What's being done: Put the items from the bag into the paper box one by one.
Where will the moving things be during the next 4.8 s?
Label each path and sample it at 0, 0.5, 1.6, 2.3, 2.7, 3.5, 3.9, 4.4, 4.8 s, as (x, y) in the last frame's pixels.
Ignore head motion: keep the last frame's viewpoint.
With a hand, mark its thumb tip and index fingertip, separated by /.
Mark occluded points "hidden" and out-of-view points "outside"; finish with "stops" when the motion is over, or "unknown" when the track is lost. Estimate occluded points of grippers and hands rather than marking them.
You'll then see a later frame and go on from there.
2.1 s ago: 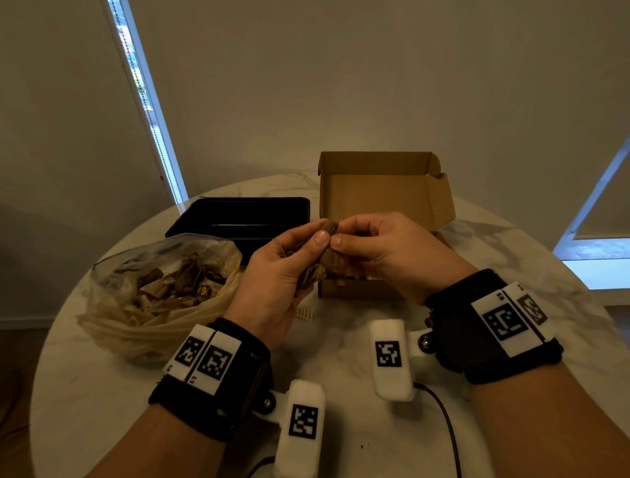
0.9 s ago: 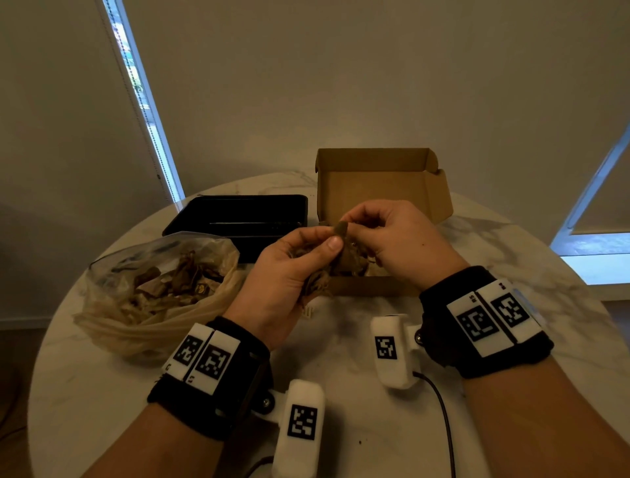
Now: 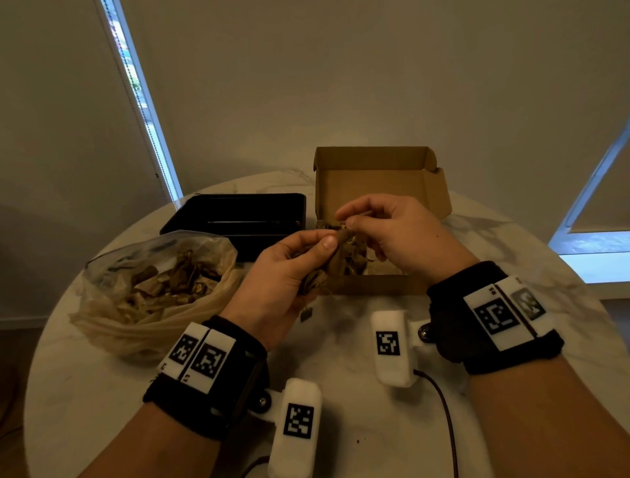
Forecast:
small brown tea bag: (339, 251) (319, 239) (358, 264) hidden hidden hidden hidden hidden hidden
brown tea bag with string and tag: (312, 282) (301, 268) (307, 289) (294, 267) (290, 271) (320, 258) (333, 256) (328, 246) (305, 230)
left hand: (330, 243)/(338, 237) (312, 227)/(316, 226) (319, 265)/(316, 256) (288, 241)/(304, 241) (289, 234)/(300, 235) (314, 237)/(325, 244) (332, 260)/(329, 237) (323, 235)/(324, 226) (302, 226)/(295, 222)
right hand: (350, 217)/(338, 217) (327, 231)/(321, 221) (358, 260)/(361, 252) (300, 255)/(307, 258) (321, 226)/(311, 227) (316, 233)/(319, 237) (359, 193)/(353, 198) (380, 194)/(374, 202) (349, 215)/(344, 226)

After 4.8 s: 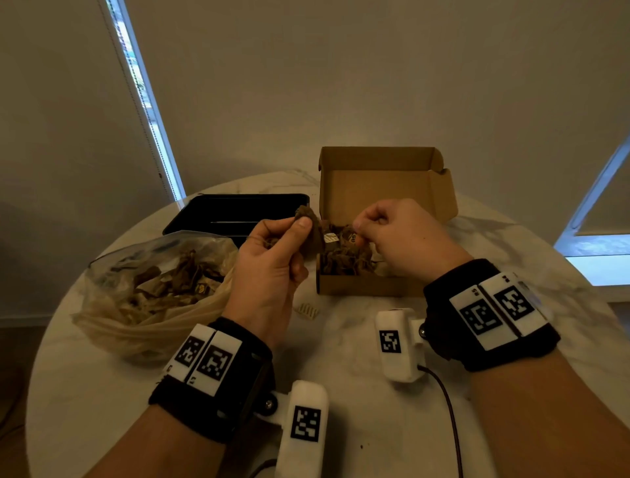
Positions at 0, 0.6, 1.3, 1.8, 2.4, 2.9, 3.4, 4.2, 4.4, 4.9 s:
brown tea bag with string and tag: (309, 231) (355, 255) (297, 239) (353, 257) (301, 243) (319, 244) (316, 241) (296, 244) (312, 252) (317, 239)
left hand: (306, 227)/(299, 223) (349, 250)/(348, 248) (294, 229)/(290, 229) (349, 251)/(352, 246) (297, 232)/(299, 228) (315, 231)/(318, 225) (314, 232)/(316, 223) (295, 229)/(296, 224) (313, 235)/(318, 234) (312, 228)/(315, 219)
right hand: (354, 216)/(348, 227) (342, 209)/(340, 219) (325, 223)/(323, 235) (339, 211)/(338, 217) (336, 217)/(333, 218) (327, 216)/(318, 207) (323, 232)/(314, 224) (326, 226)/(321, 232) (333, 211)/(324, 211) (337, 225)/(330, 228)

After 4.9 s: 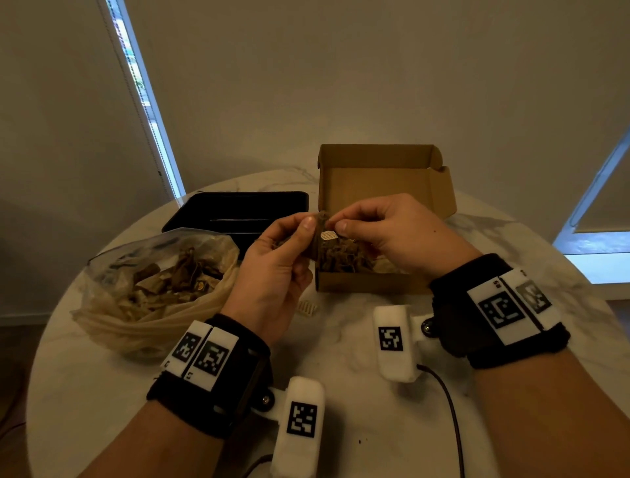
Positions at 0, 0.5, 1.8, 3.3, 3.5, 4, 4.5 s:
brown tea bag with string and tag: (316, 237) (326, 242) hidden (314, 229) (308, 229) (293, 227) (305, 241)
left hand: (311, 226)/(314, 217) (315, 225)/(319, 229) (251, 210)/(299, 222) (302, 229)/(309, 216) (297, 226)/(303, 215) (282, 224)/(284, 213) (299, 220)/(307, 219)
right hand: (335, 222)/(329, 226) (330, 221)/(330, 219) (292, 217)/(288, 231) (307, 250)/(311, 228) (299, 256)/(304, 234) (313, 239)/(309, 240) (319, 236)/(307, 224)

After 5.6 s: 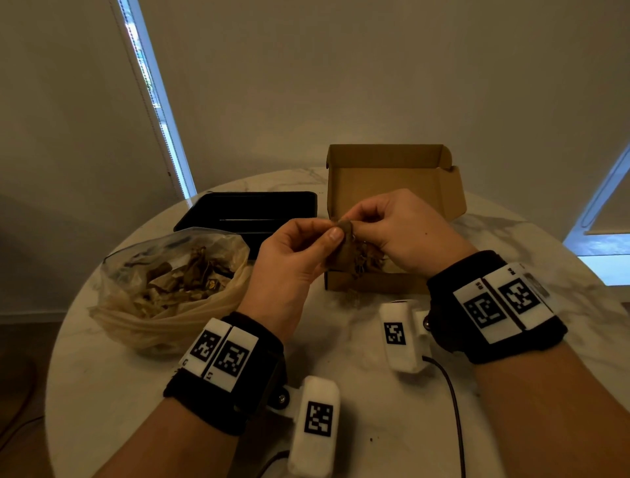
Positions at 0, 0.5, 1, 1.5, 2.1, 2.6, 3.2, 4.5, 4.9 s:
brown tea bag with string and tag: (341, 245) (310, 241) (342, 254) (318, 243) (344, 255) (347, 246) (330, 236) (370, 262) hidden
left hand: (335, 234)/(334, 224) (300, 229)/(301, 221) (342, 237)/(351, 233) (308, 229)/(316, 222) (338, 241)/(349, 235) (335, 236)/(339, 223) (320, 227)/(323, 221) (304, 226)/(319, 223) (147, 192)/(159, 196)
right hand: (341, 221)/(336, 230) (332, 228)/(333, 238) (348, 213)/(345, 224) (332, 232)/(330, 243) (348, 211)/(344, 218) (346, 213)/(341, 215) (328, 231)/(326, 228) (366, 252)/(366, 256) (231, 250)/(233, 252)

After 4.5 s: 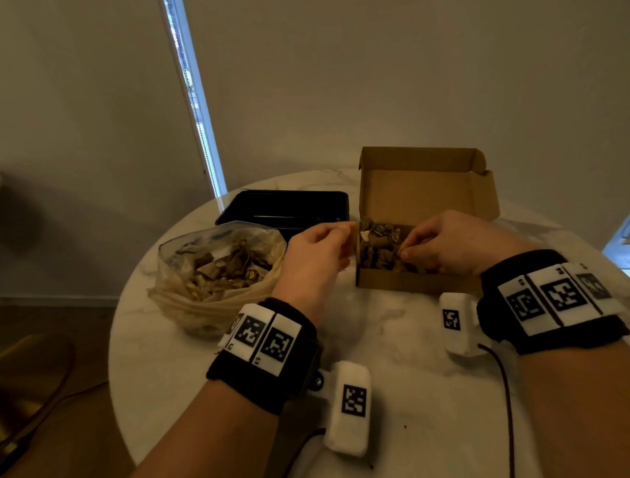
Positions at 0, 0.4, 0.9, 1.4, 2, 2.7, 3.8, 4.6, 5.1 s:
bunch of crumpled tea bags: hidden hidden hidden (215, 257) (217, 214) (287, 200) (332, 242) (342, 257) (346, 263)
left hand: (342, 224)/(356, 221) (207, 187)/(216, 191) (185, 277)/(196, 264) (175, 273)/(182, 256) (181, 260)/(184, 256) (242, 174)/(310, 175) (327, 208)/(351, 205) (340, 209)/(368, 213) (359, 217)/(378, 218)
right hand: (400, 251)/(400, 255) (278, 243)/(278, 245) (218, 286)/(205, 272) (227, 240)/(219, 235) (227, 190)/(220, 188) (291, 174)/(287, 171) (336, 224)/(314, 192) (395, 170)/(388, 174) (383, 167)/(369, 199)

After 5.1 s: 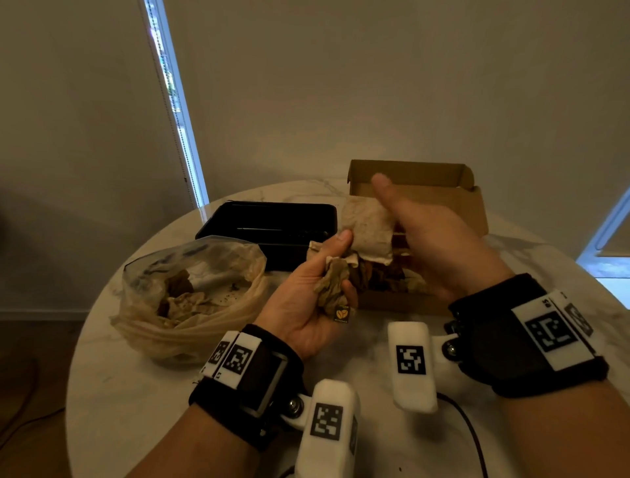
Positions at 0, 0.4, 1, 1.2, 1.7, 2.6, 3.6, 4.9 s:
bunch of crumpled tea bags: (335, 285) (335, 284) (329, 281) (329, 281) (328, 282) (325, 272) stops
flat pale beige tea bag: (368, 229) (365, 221) (450, 260) (454, 278) hidden hidden hidden hidden
crumpled beige tea bag: hidden hidden hidden hidden hidden hidden (324, 235) (417, 271)
left hand: (349, 237)/(368, 236) (345, 238)/(362, 235) (337, 236)/(357, 238) (339, 237)/(355, 241) (338, 240)/(347, 248) (322, 231)/(344, 239) (321, 228)/(353, 224) (331, 230)/(344, 234)
right hand: (374, 186)/(359, 217) (359, 220)/(357, 217) (447, 253)/(462, 253) (462, 237)/(460, 232) (441, 270)/(436, 280) (390, 293)/(377, 288) (340, 226)/(344, 233) (421, 252)/(417, 248)

